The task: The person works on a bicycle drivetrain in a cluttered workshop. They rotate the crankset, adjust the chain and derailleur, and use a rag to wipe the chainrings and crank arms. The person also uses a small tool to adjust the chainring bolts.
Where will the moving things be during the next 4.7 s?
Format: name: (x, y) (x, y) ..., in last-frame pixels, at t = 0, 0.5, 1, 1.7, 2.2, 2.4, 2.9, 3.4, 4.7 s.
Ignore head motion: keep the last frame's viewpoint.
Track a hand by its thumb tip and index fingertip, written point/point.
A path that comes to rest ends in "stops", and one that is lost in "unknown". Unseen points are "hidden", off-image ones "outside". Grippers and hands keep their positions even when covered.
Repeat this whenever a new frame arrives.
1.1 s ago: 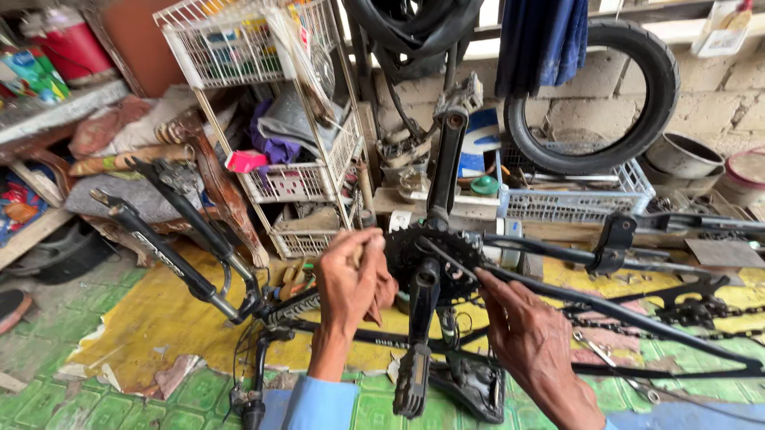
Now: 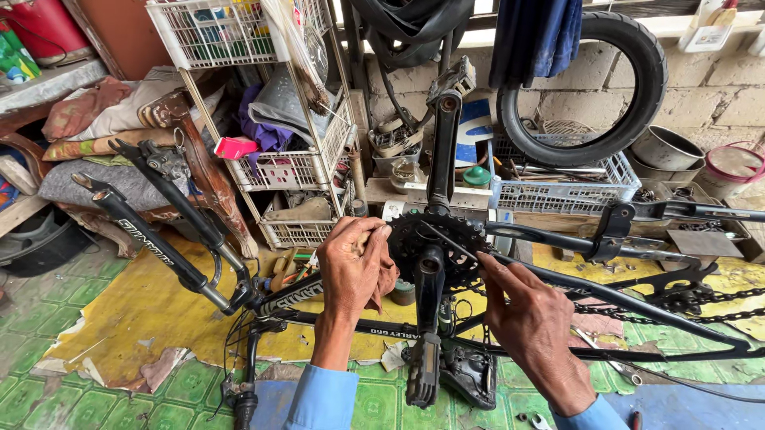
thin metal hand tool: (454, 245) (448, 248) (479, 253) (471, 249) (478, 249) (484, 254) (466, 259) (473, 256) (465, 242)
left hand: (386, 229)/(382, 223) (388, 228)/(386, 224) (390, 225)/(386, 221) (391, 225)/(388, 221) (393, 222)/(390, 218) (394, 222)/(391, 218) (381, 228)/(379, 224) (379, 224)/(377, 214) (393, 225)/(400, 211)
right hand: (484, 276)/(479, 253) (481, 278)/(478, 256) (505, 292)/(502, 267) (495, 285)/(493, 261) (506, 282)/(504, 264) (513, 287)/(512, 266) (498, 286)/(496, 273) (502, 282)/(499, 268) (496, 273)/(491, 255)

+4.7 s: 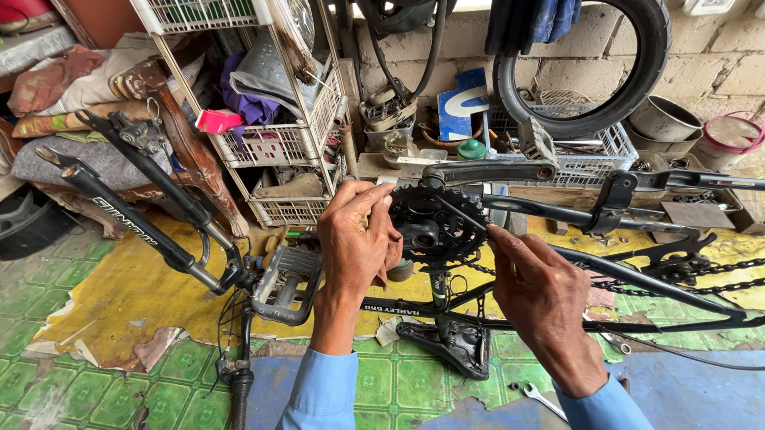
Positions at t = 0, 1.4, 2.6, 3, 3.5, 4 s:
reddish-brown rag: (391, 248) (399, 249) (402, 248) (403, 247) (403, 248) (409, 245)
thin metal hand tool: (463, 215) (447, 211) (461, 216) (453, 218) (465, 216) (454, 211)
right hand: (494, 246)/(490, 227) (486, 237)/(476, 220) (490, 245)/(485, 224) (482, 249)/(479, 229) (488, 245)/(486, 227) (483, 237)/(477, 218)

